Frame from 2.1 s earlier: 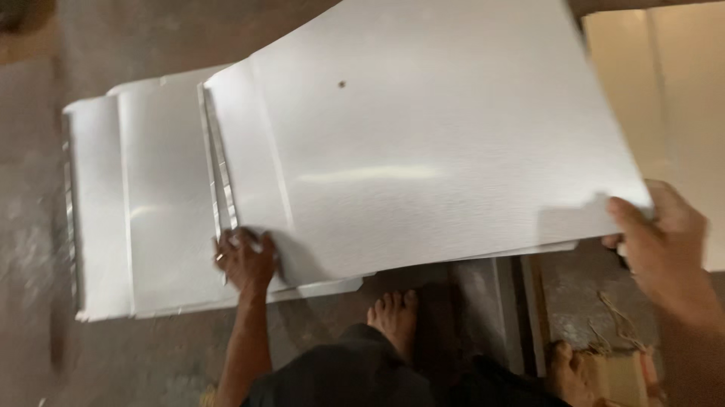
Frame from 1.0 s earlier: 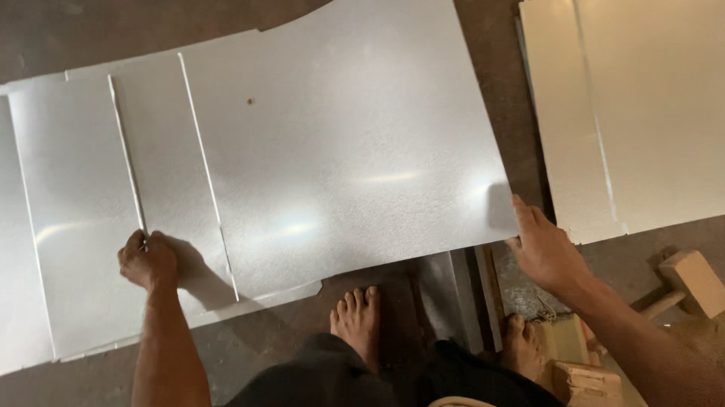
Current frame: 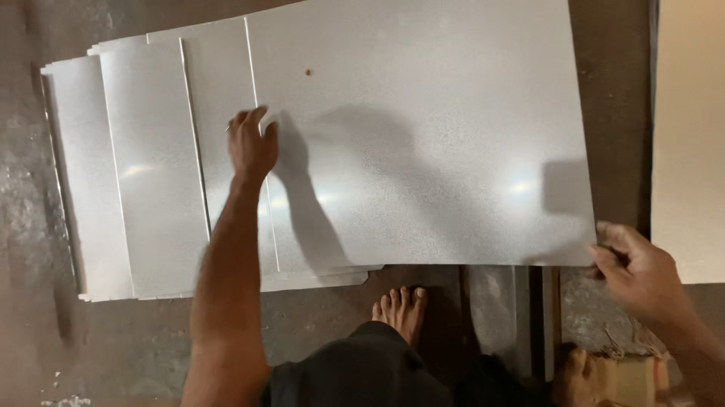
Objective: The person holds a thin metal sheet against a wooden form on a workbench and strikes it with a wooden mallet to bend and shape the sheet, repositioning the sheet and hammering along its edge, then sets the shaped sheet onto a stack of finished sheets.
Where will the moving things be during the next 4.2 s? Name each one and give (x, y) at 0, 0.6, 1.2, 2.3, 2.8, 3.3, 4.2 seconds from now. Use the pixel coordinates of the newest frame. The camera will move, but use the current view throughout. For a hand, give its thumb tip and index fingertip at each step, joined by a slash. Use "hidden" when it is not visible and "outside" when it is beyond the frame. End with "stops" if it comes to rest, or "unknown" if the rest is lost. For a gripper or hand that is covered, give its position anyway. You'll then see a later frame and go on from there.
thin metal sheet with curved sides: (391, 136) (350, 137) (384, 183) (352, 185) (358, 180) (365, 176) (364, 145)
wooden mallet with cracked head: outside outside outside (537, 294) (509, 266) (691, 401) (627, 325)
left hand: (274, 123)/(264, 106) (371, 22)/outside (464, 203)/(470, 190) (477, 204)/(469, 186) unknown
right hand: (591, 251)/(592, 233) (503, 276)/(504, 270) (611, 320)/(612, 322) (528, 374)/(531, 382) (531, 359)/(549, 368) (621, 366)/(595, 356) (589, 337)/(560, 343)

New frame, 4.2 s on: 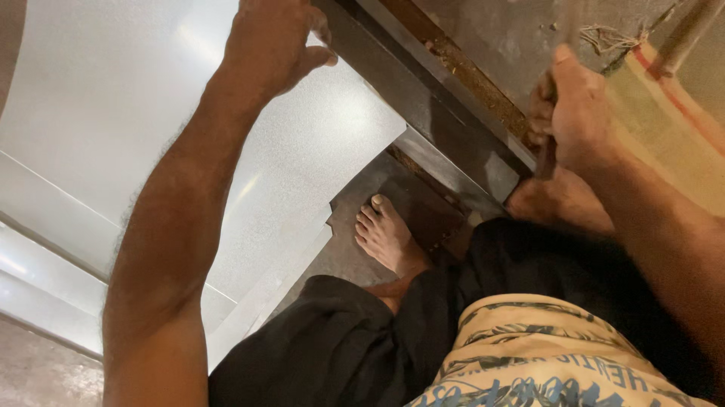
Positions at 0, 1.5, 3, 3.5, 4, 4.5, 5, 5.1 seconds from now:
thin metal sheet with curved sides: (181, 136) (183, 144) (173, 142) (171, 119) (186, 126) stops
wooden mallet with cracked head: (569, 34) outside outside outside outside outside outside outside
left hand: (334, 65)/(325, 44) outside outside outside (343, 41)/outside (340, 43)/outside (337, 44)/outside (336, 48)/outside
right hand: (545, 81)/(525, 112) outside outside outside outside outside outside outside

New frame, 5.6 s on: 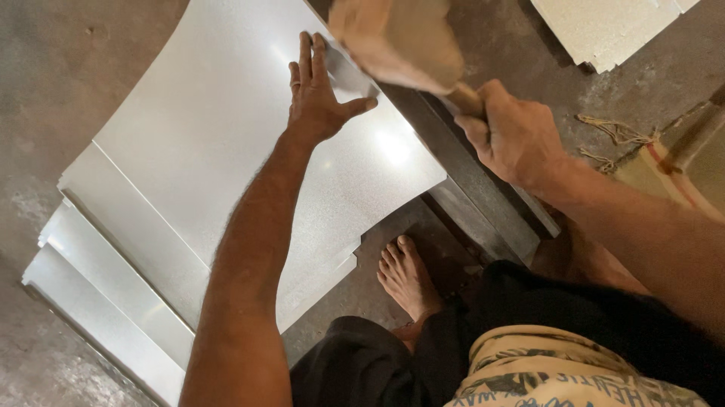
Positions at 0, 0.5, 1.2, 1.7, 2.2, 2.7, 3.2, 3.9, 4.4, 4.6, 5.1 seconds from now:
thin metal sheet with curved sides: (244, 147) (248, 150) (251, 131) (252, 105) (250, 95) (250, 99) (248, 116) (251, 133) (270, 149) (278, 148) (284, 147)
wooden mallet with cracked head: (399, 43) (433, 79) outside outside outside outside outside (399, 8) (556, 101) (454, 116) (512, 119)
left hand: (377, 107)/(316, 35) (377, 104)/(316, 25) (327, 20)/outside (326, 25)/outside (324, 28)/outside (323, 29)/(289, 2) (329, 19)/outside (334, 90)/(316, 17) (357, 104)/(354, 78) stops
right hand: (458, 114)/(482, 114) (502, 148)/(525, 146) outside outside outside outside outside (452, 73)/(465, 74) (534, 137)/(525, 157) (504, 166)/(510, 169) (533, 172)/(540, 201)

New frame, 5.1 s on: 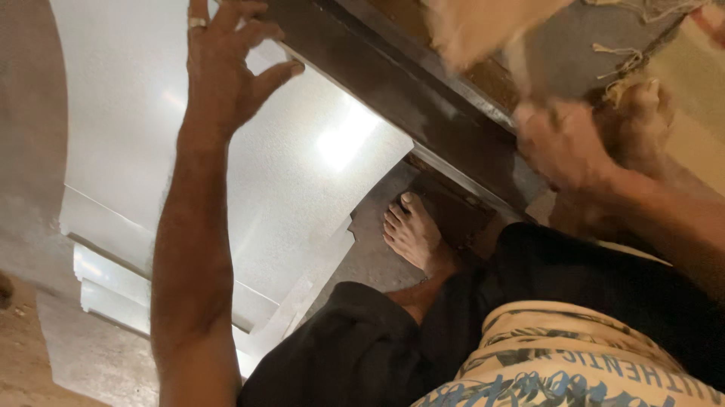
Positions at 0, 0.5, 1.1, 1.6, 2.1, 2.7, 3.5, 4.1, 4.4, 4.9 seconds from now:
thin metal sheet with curved sides: (221, 153) (221, 148) (227, 143) (219, 138) (217, 132) (210, 120) (211, 130) (204, 129) (201, 123) (206, 122)
wooden mallet with cracked head: (493, 28) outside outside outside outside outside outside outside outside outside
left hand: (292, 73)/(276, 39) (288, 58)/(270, 22) (292, 55)/(276, 18) (275, 40)/outside (283, 31)/outside (262, 5)/outside (347, 38)/outside (326, 19)/outside (320, 13)/outside outside
right hand: (527, 98)/(544, 128) (488, 31)/(496, 70) (522, 24)/(517, 70) outside/(453, 10) outside/(506, 36) outside outside outside outside outside

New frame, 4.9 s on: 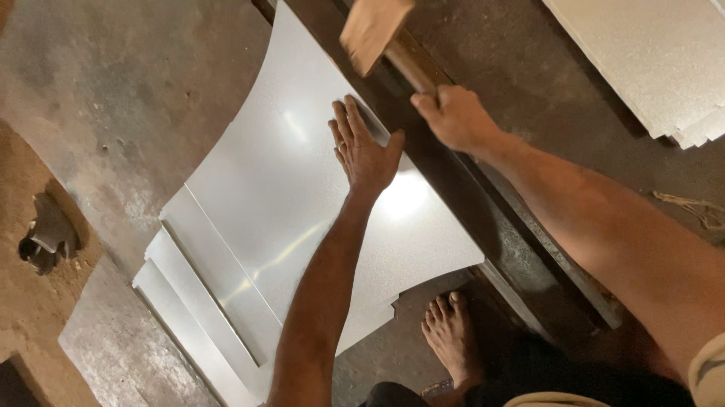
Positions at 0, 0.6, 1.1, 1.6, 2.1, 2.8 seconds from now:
thin metal sheet with curved sides: (312, 198) (309, 197) (309, 198) (329, 202) (312, 202) (556, 20)
wooden mallet with cracked head: (376, 34) (344, 12) (441, 32) (621, 247) (715, 254) (715, 254)
left hand: (400, 138)/(344, 98) (401, 139)/(347, 98) (377, 168)/(346, 135) (258, 312)/(217, 319) (223, 297)/(233, 308) (337, 99)/(324, 71)
right hand: (404, 89)/(426, 105) (390, 85)/(407, 107) (479, 120)/(492, 137) (545, 248)/(563, 229) (497, 194)/(513, 146) (666, 181)/(641, 158)

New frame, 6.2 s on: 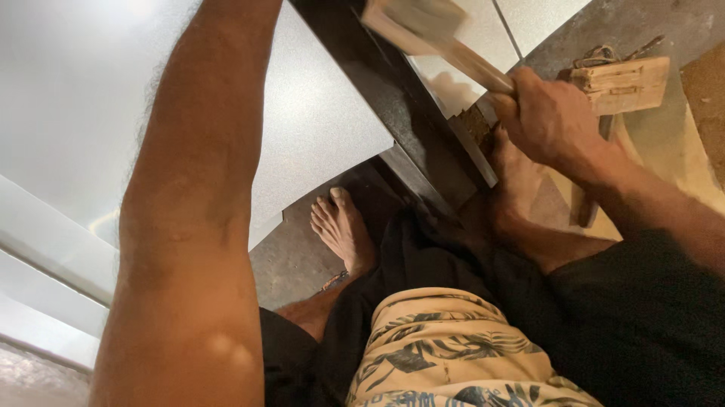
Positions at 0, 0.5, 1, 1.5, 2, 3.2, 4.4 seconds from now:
thin metal sheet with curved sides: hidden hidden (426, 36) outside outside outside outside
wooden mallet with smooth head: (417, 23) (480, 58) (489, 27) outside outside outside outside
right hand: (506, 95)/(526, 96) (524, 130)/(529, 125) (538, 114)/(547, 121) (471, 13)/(496, 14) outside outside (486, 84)/(494, 96)

